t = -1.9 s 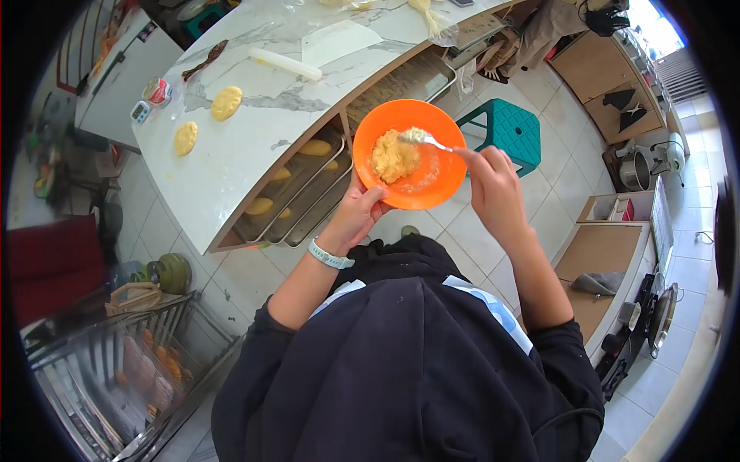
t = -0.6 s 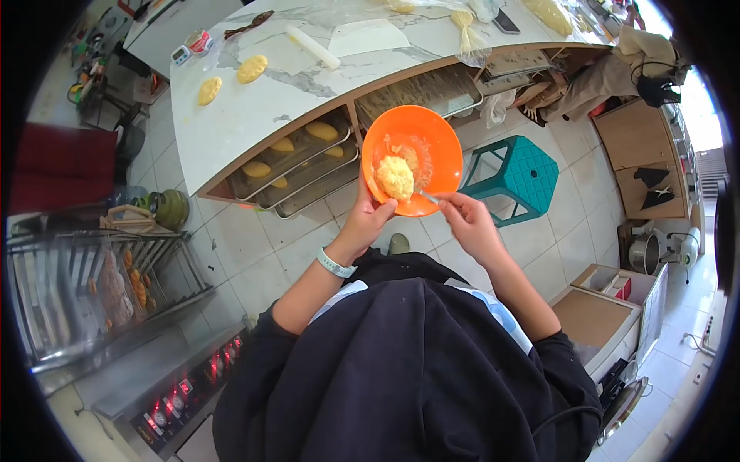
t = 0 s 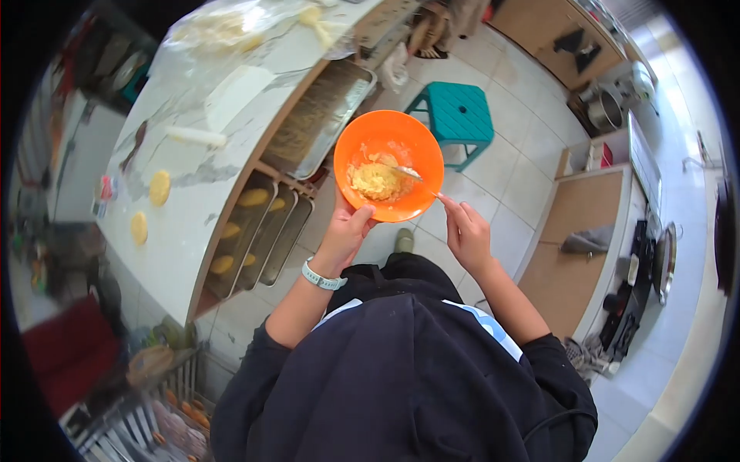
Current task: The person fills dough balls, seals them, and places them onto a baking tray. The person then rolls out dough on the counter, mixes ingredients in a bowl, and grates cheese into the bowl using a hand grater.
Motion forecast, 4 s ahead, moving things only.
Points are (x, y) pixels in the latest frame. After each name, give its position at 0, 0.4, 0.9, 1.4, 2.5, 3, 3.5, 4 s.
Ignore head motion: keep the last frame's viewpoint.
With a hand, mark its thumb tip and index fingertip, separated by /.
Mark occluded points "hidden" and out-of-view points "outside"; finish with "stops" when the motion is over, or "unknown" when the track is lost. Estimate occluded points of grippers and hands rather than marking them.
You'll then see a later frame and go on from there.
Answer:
orange plastic bowl: (388, 165) (513, 146) (578, 126) (570, 59) (552, 9) (544, 9) (533, 5) (557, 51)
metal fork: (416, 177) (541, 152) (599, 119) (588, 68) (565, 13) (559, 15) (548, 14) (567, 56)
wooden cabinet door: (578, 53) (578, 53) (578, 53) (578, 53) (585, 25) (595, 41) (599, 62) (594, 63)
left hand: (369, 205)/(360, 173) (505, 161)/(498, 134) (575, 122)/(569, 107) (571, 53)/(564, 49) (560, 8)/(557, 7) (552, 6)/(547, 4) (540, 0)/outside (557, 40)/(555, 44)
right hand: (451, 211)/(442, 193) (551, 190)/(554, 173) (608, 137)/(605, 130) (611, 72)/(610, 77) (561, 17)/(558, 14) (570, 33)/(570, 35) (596, 70)/(595, 71) (577, 53)/(571, 58)

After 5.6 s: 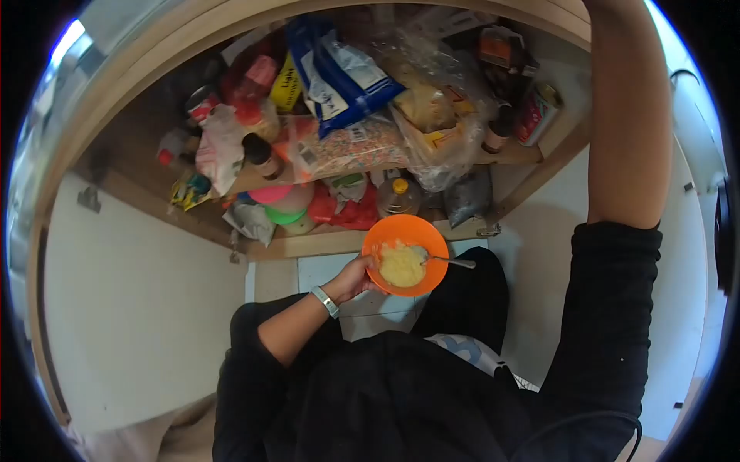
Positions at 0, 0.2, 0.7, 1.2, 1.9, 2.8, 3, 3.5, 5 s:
orange plastic bowl: hidden (424, 252) (439, 263) (433, 266) stops
hand grater with red handle: hidden hidden (524, 228) (555, 163) (480, 129) (483, 73) (494, 101) (515, 171) (424, 279)

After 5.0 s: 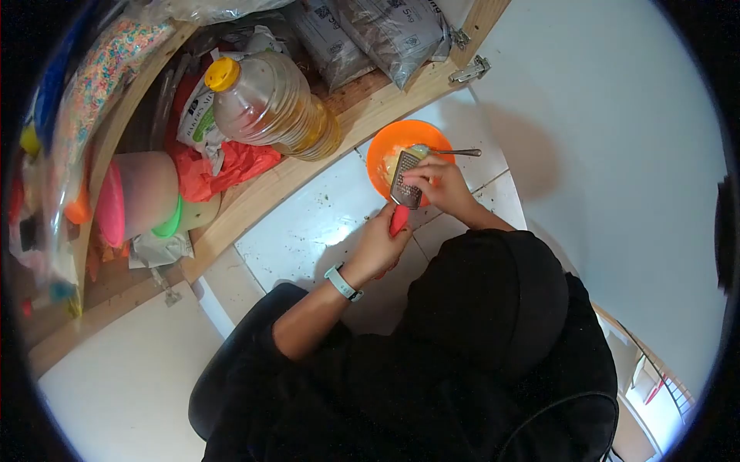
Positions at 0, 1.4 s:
left hand: (409, 224)/(404, 205) (398, 211)/(394, 197)
right hand: (409, 179)/(405, 174) (417, 156)/(411, 149)

